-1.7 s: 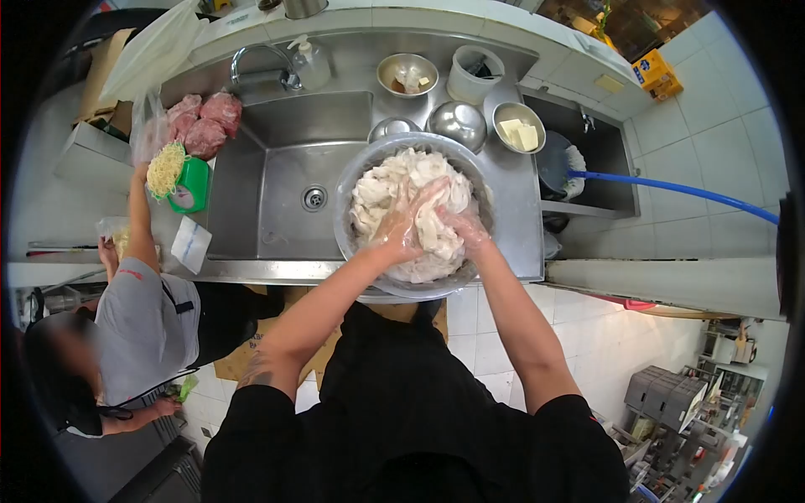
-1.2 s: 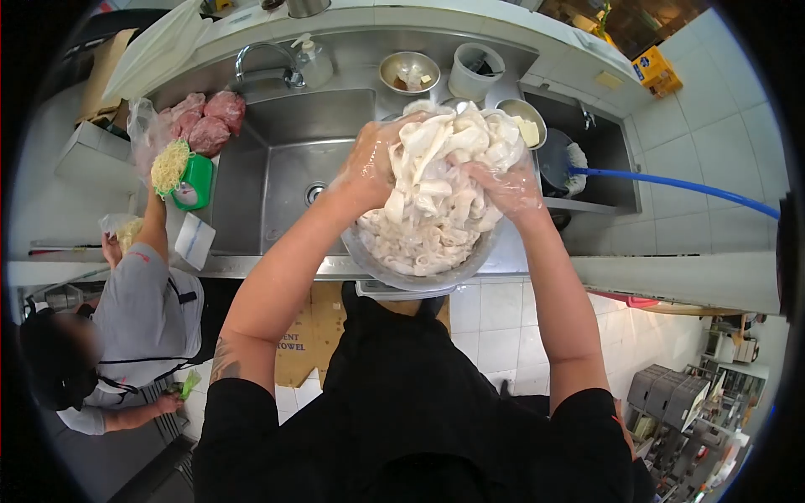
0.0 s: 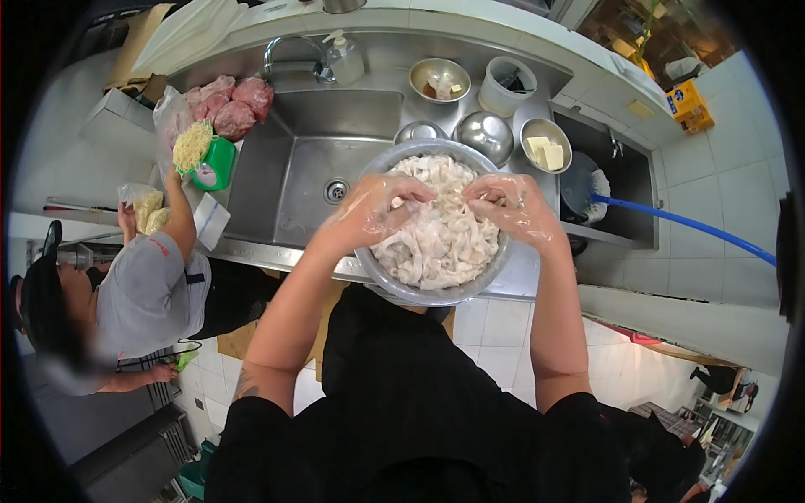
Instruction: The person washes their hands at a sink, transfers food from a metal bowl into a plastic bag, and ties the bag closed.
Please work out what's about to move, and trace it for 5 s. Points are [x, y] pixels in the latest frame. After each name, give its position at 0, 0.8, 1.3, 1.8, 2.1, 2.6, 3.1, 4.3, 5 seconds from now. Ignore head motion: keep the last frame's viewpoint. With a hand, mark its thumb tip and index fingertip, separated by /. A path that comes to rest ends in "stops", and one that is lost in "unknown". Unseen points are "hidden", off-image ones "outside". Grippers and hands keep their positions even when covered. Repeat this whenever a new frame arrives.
left hand: [412, 213]/[425, 201] [395, 178]/[413, 156] [383, 152]/[392, 145] [312, 100]/[306, 101] [284, 110]/[302, 103] [302, 111]/[300, 114] [309, 113]/[314, 112] [275, 108]/[291, 97] [266, 92]/[279, 82]
right hand: [475, 209]/[470, 195] [413, 211]/[413, 203] [432, 182]/[430, 184] [313, 117]/[313, 117] [289, 104]/[289, 105] [291, 116]/[285, 117] [292, 110]/[292, 112] [277, 75]/[273, 91] [274, 91]/[271, 96]

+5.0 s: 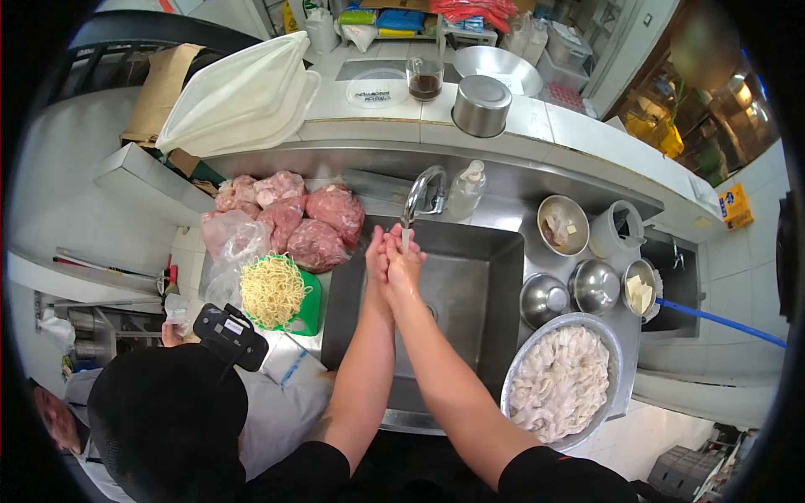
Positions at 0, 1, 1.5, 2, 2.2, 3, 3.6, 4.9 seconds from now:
large metal bowl: [562, 380] [562, 380] [562, 380] [562, 380] [562, 380] [580, 419] [545, 487] hidden
pile of white coated food strips: [561, 381] [561, 381] [561, 381] [561, 381] [561, 381] [579, 419] [544, 487] hidden
left hand: [373, 228]/[397, 221] [430, 266]/[433, 252] [416, 238]/[418, 226] [441, 234]/[448, 231] [466, 312]/[464, 309] [510, 402]/[512, 395] [371, 497]/[362, 485] outside
right hand: [389, 233]/[386, 239] [374, 290]/[372, 289] [400, 241]/[395, 241] [466, 255]/[460, 250] [463, 309]/[464, 302] [627, 393]/[614, 388] [538, 502]/[539, 490] [217, 474]/[218, 466]

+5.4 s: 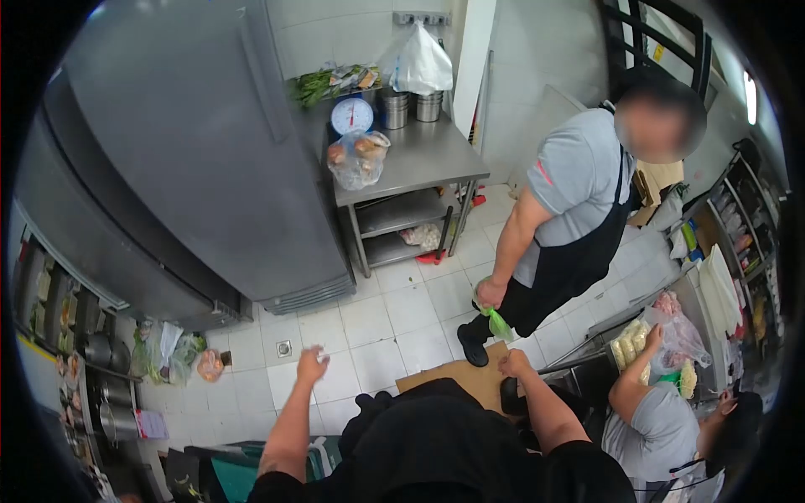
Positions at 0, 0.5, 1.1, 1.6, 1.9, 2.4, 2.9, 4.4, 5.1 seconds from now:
translucent plastic bag: [421, 62] [421, 62] [427, 60] [430, 65] [424, 74] [438, 211] [483, 417] outside outside
left hand: [329, 361]/[322, 351] [326, 328]/[319, 327] [427, 89]/[427, 85] [430, 68]/[429, 67] [423, 97]/[422, 97] [441, 242]/[444, 243] [475, 421]/[502, 426] outside outside
right hand: [498, 365]/[499, 364] [448, 259]/[449, 255] [475, 175]/[472, 176] [524, 205]/[537, 212] [506, 196]/[532, 208] [443, 290]/[460, 295] [466, 445]/[467, 453] unknown

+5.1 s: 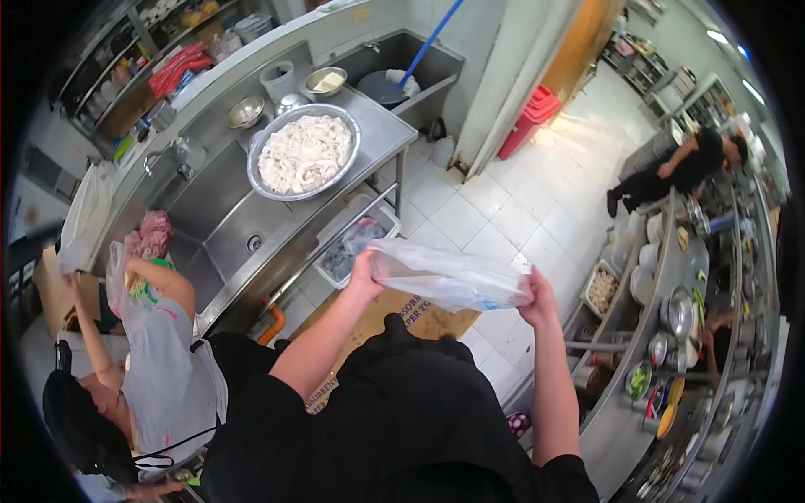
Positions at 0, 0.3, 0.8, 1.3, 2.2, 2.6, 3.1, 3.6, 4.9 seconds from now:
large metal bowl: [303, 152] [303, 152] [305, 151] [356, 133] [364, 131] stops
pile of white coated food strips: [304, 153] [304, 153] [306, 150] [357, 133] [364, 132] stops
translucent plastic bag: [450, 277] [374, 265] [350, 281] [328, 234] [360, 77] [328, 58] [279, 65] [259, 63] [308, 109]
left hand: [373, 252]/[387, 248] [333, 260]/[342, 260] [324, 297]/[326, 290] [303, 255]/[314, 250] [334, 121]/[317, 109] [298, 59]/[290, 62] [288, 102]/[262, 97] [279, 96]/[252, 91] [317, 159]/[311, 154]
right hand: [531, 270]/[522, 280] [414, 188]/[412, 194] [349, 146]/[352, 150] [400, 103]/[400, 106] [357, 37]/[344, 33] [337, 27]/[336, 28] [334, 48]/[324, 44] [309, 52]/[305, 42] [370, 83]/[365, 86]

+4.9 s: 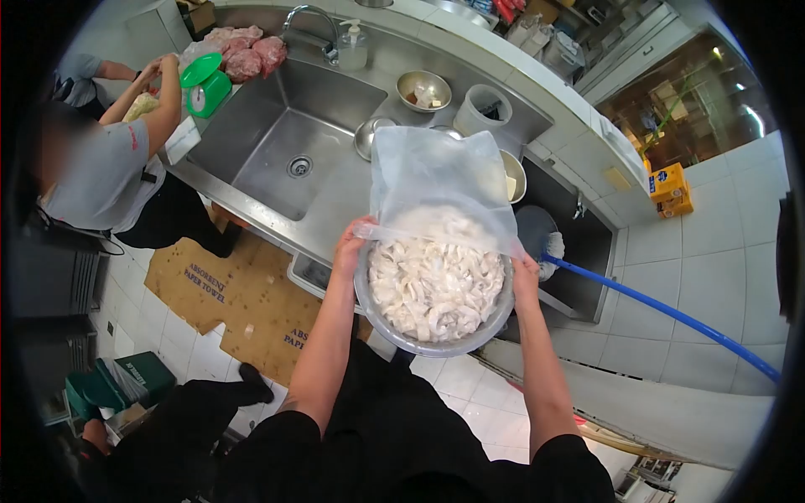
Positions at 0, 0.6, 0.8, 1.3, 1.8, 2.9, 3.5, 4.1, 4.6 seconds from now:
large metal bowl: [435, 282] [462, 308] [462, 304] [489, 299] [485, 252] [428, 240] [446, 213] [470, 205] [507, 207]
pile of white coated food strips: [435, 278] [459, 305] [457, 298] [466, 286] [444, 249] [386, 244] [432, 247] stops
translucent plastic bag: [440, 186] [427, 230] [424, 228] [419, 242] [406, 229] [372, 236] [403, 253] [423, 260] [438, 262]
left hand: [366, 236]/[373, 223] [373, 278]/[382, 267] [374, 279]/[383, 268] [383, 295]/[395, 287] [365, 256]/[384, 245] [423, 295]/[434, 287] [471, 305]/[481, 278] [373, 185]/[370, 190] [390, 159]/[397, 148]
right hand: [512, 251]/[507, 244] [518, 261]/[517, 267] [518, 264]/[518, 269] [545, 233]/[549, 239] [536, 176]/[550, 173] [371, 160]/[377, 145] [465, 258]/[458, 243] [518, 246]/[522, 242] [557, 276]/[566, 272]

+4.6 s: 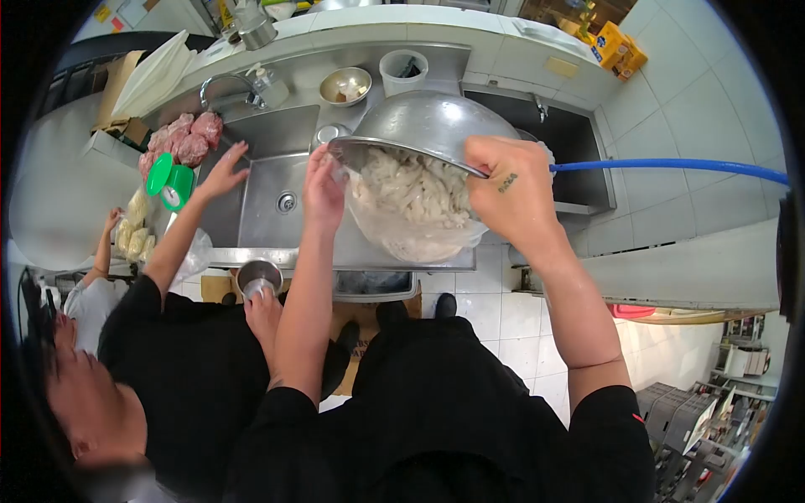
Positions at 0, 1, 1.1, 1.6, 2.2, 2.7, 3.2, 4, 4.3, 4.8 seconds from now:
large metal bowl: [430, 145] [405, 136] [403, 134] [411, 128] [418, 131] [421, 125] [414, 121] [374, 107] [362, 91] [333, 136]
translucent plastic bag: [413, 220] [406, 228] [402, 228] [406, 215] [403, 217] [411, 216] [430, 208] [428, 214] [430, 210] [426, 205]
left hand: [328, 160]/[330, 148] [320, 145]/[315, 135] [315, 145]/[310, 133] [321, 143]/[321, 139] [330, 143]/[330, 142] [331, 148]/[330, 144] [322, 151]/[318, 142] [294, 153]/[314, 136] [292, 155]/[312, 137] [284, 186]/[294, 183]
right hand: [486, 177]/[488, 169] [487, 204]/[484, 201] [495, 189]/[492, 184] [522, 161]/[522, 152] [360, 147]/[356, 136] [402, 166]/[415, 155] [387, 200]/[385, 190] [508, 200]/[518, 190] [505, 179]/[516, 164] [502, 175]/[507, 151]

